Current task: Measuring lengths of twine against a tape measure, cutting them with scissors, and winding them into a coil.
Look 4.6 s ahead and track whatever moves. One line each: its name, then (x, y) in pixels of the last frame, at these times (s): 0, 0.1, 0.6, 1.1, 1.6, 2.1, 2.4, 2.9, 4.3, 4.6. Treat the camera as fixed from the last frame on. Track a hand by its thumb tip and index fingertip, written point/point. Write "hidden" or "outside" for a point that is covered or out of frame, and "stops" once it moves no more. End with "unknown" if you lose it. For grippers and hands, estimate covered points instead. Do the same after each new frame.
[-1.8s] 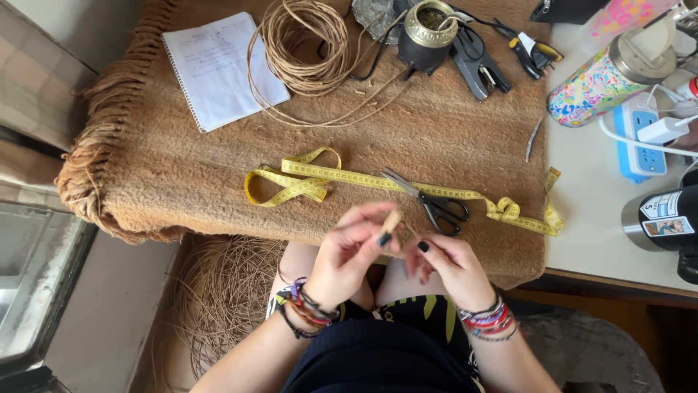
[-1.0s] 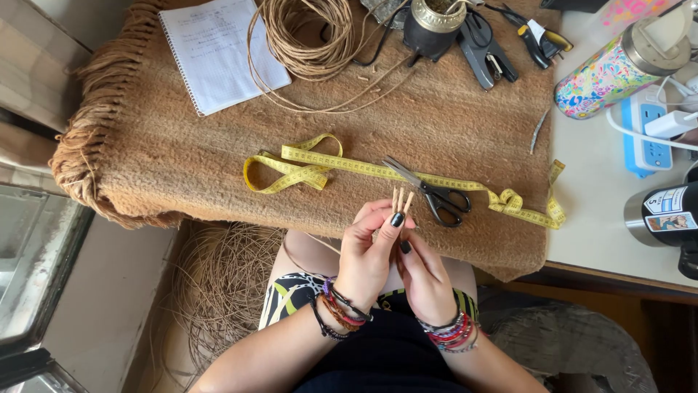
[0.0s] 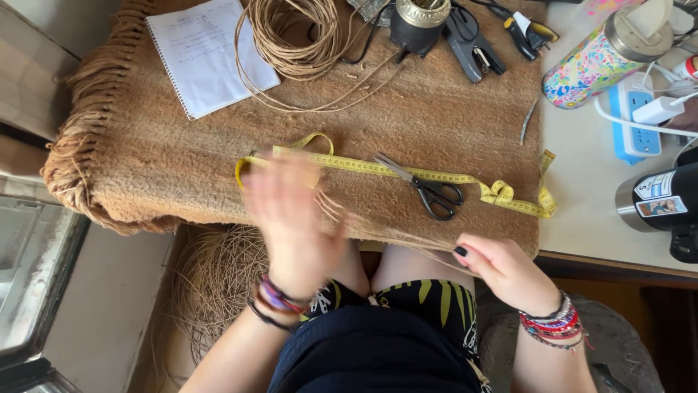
bunch of tan twine strands: (393, 236) (413, 247) (403, 229) (423, 266) (408, 238) (403, 212) (421, 256) (403, 218) (410, 210) (406, 239)
left hand: (324, 201)/(318, 165) (408, 236)/(415, 222) (290, 216)/(297, 209) (414, 269)/(413, 270) (304, 254)/(327, 214) (254, 200)/(262, 212) (397, 278)/(393, 247) (262, 201)/(265, 203) (256, 200)/(280, 201) (333, 243)/(337, 200)
right hand: (465, 253)/(450, 250) (450, 256)/(432, 245) (524, 257)/(519, 266) (440, 267)/(436, 258) (497, 258)/(486, 246) (550, 249)/(540, 256) (466, 264)/(459, 257) (547, 252)/(534, 252) (551, 240)/(538, 237) (496, 257)/(485, 245)

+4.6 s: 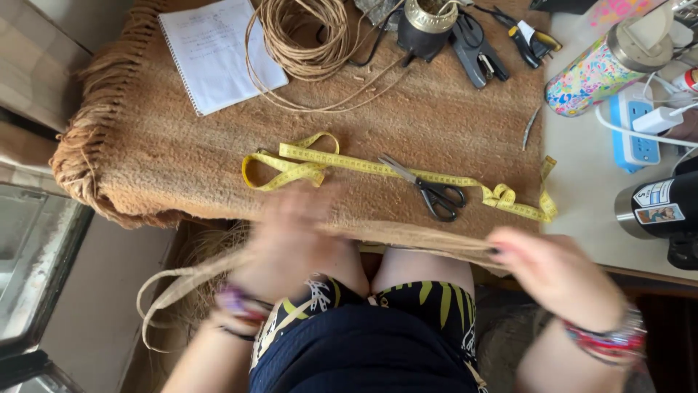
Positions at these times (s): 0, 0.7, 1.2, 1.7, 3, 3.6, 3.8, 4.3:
bunch of tan twine strands: (409, 236) (410, 218) (417, 209) (424, 248) (424, 260) (414, 243) (418, 241) (404, 238)
left hand: (337, 236)/(343, 194) (287, 231)/(292, 217) (273, 192)/(282, 199) (388, 248)/(394, 244) (437, 268)/(416, 257) (391, 256)/(383, 193) (382, 246)/(396, 242) (356, 246)/(353, 199)
right hand: (498, 256)/(487, 243) (524, 257)/(516, 241) (561, 253)/(550, 241) (463, 257)/(455, 243) (434, 257)/(441, 263) (450, 255)/(441, 250) (450, 248)/(441, 243) (460, 252)/(452, 244)

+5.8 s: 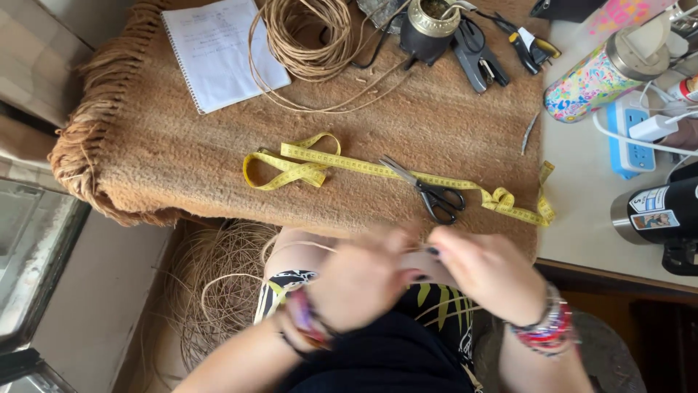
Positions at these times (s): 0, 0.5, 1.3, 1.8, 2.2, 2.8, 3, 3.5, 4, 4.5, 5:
black-handled scissors: (424, 189) (424, 189) (424, 189) (422, 184) (432, 192) (407, 240) (405, 242) (417, 251) (418, 188) stops
bunch of tan twine strands: (417, 247) (393, 225) (397, 244) (381, 218) (350, 199) (374, 222) (375, 231) (381, 230) (368, 221) (364, 183) (388, 192)
left hand: (416, 272)/(420, 228) (310, 224)/(317, 223) (337, 245)/(337, 243) (376, 230)/(379, 226) (341, 211)/(346, 222) (360, 236)/(359, 245) (362, 247)/(365, 253) (369, 243)/(376, 262) (361, 231)/(365, 252) (368, 196)/(381, 195) (388, 204)/(405, 208)
right hand: (440, 253)/(433, 247) (476, 250)/(469, 239) (460, 254)/(440, 238) (451, 204)/(447, 189) (444, 227)/(450, 198) (407, 280)/(390, 264) (405, 281)/(399, 273) (426, 288)/(410, 281) (435, 213)/(440, 192) (418, 224)/(406, 219) (390, 232)/(384, 218)

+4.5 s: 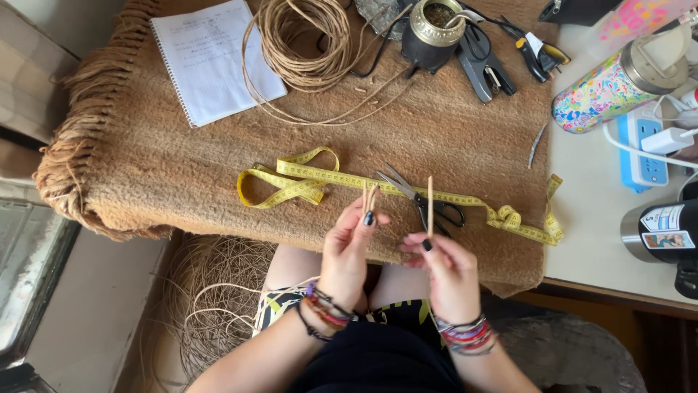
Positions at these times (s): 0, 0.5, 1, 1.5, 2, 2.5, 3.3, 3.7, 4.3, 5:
bunch of tan twine strands: (369, 205) (393, 214) (404, 247) (420, 293) (398, 262) (426, 288) (433, 296) (405, 249) (411, 252) (428, 277)
left hand: (373, 219)/(386, 218) (393, 229)/(411, 232) (389, 228)/(401, 218) (409, 300)/(406, 300) (294, 246)/(284, 253) (404, 289)/(396, 290) (418, 299)/(414, 297) (272, 234)/(258, 238) (284, 232)/(290, 234) (362, 271)/(359, 275)
right hand: (424, 245)/(412, 238) (395, 253)/(389, 238) (424, 267)/(424, 289) (430, 297)/(422, 291) (516, 302)/(501, 285) (450, 291)/(448, 290) (450, 296)/(449, 297) (547, 303)/(532, 285) (522, 297)/(512, 276) (503, 301)/(491, 282)

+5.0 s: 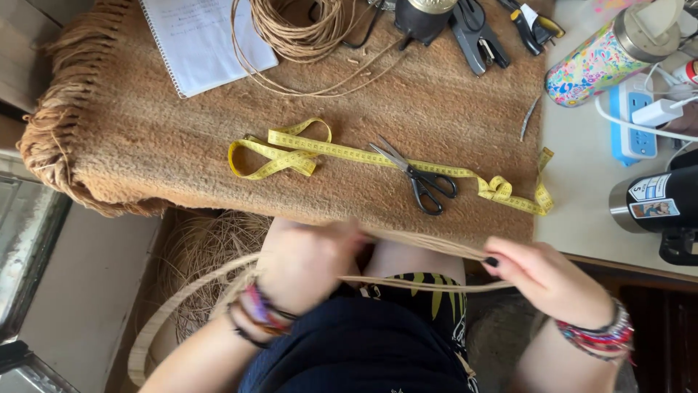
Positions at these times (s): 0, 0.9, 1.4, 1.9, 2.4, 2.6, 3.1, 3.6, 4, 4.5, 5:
bunch of tan twine strands: (420, 242) (406, 230) (425, 260) (403, 230) (418, 240) (400, 227) (420, 239) (432, 231) (423, 262) (399, 221) (415, 244)
left hand: (354, 234)/(352, 238) (296, 214)/(291, 202) (405, 268)/(393, 268) (269, 222)/(297, 215) (296, 225)/(312, 224) (274, 205)/(263, 217) (338, 237)/(353, 231) (428, 264)/(433, 231) (426, 271)/(425, 241) (288, 214)/(275, 214) (325, 241)/(340, 229)
right hand: (494, 266)/(482, 249) (529, 269)/(514, 256) (447, 267)/(448, 268) (510, 274)/(504, 262) (513, 271)/(514, 275) (529, 276)/(517, 262) (492, 264)/(483, 245) (449, 246)/(451, 251) (427, 269)/(427, 268) (514, 270)/(508, 257) (485, 275)/(477, 248)

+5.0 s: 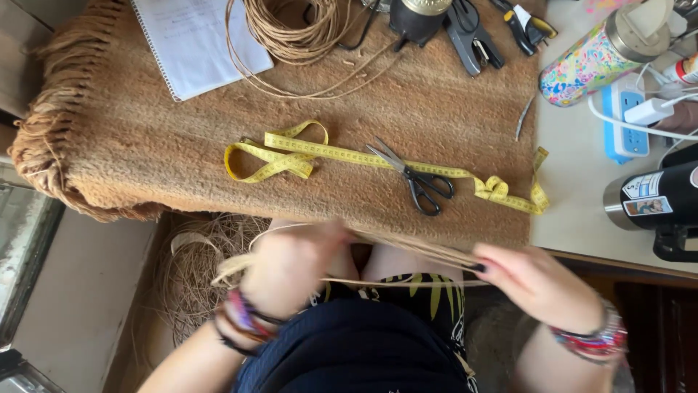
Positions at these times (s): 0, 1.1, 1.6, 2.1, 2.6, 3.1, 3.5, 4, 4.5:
bunch of tan twine strands: (412, 246) (412, 253) (396, 215) (413, 248) (412, 253) (384, 214) (413, 258) (381, 224) (393, 227)
left hand: (322, 243)/(337, 231) (377, 259)/(378, 208) (273, 192)/(285, 195) (380, 259)/(384, 254) (401, 270)/(384, 234) (266, 208)/(265, 211) (398, 266)/(393, 263) (275, 207)/(268, 214) (384, 238)/(381, 234)
right hand: (482, 275)/(474, 249) (460, 269)/(452, 256) (511, 259)/(508, 256) (451, 262)/(439, 257) (441, 266)/(436, 254) (501, 258)/(493, 237) (433, 265)/(429, 258) (490, 256)/(483, 247) (455, 204)/(435, 191)

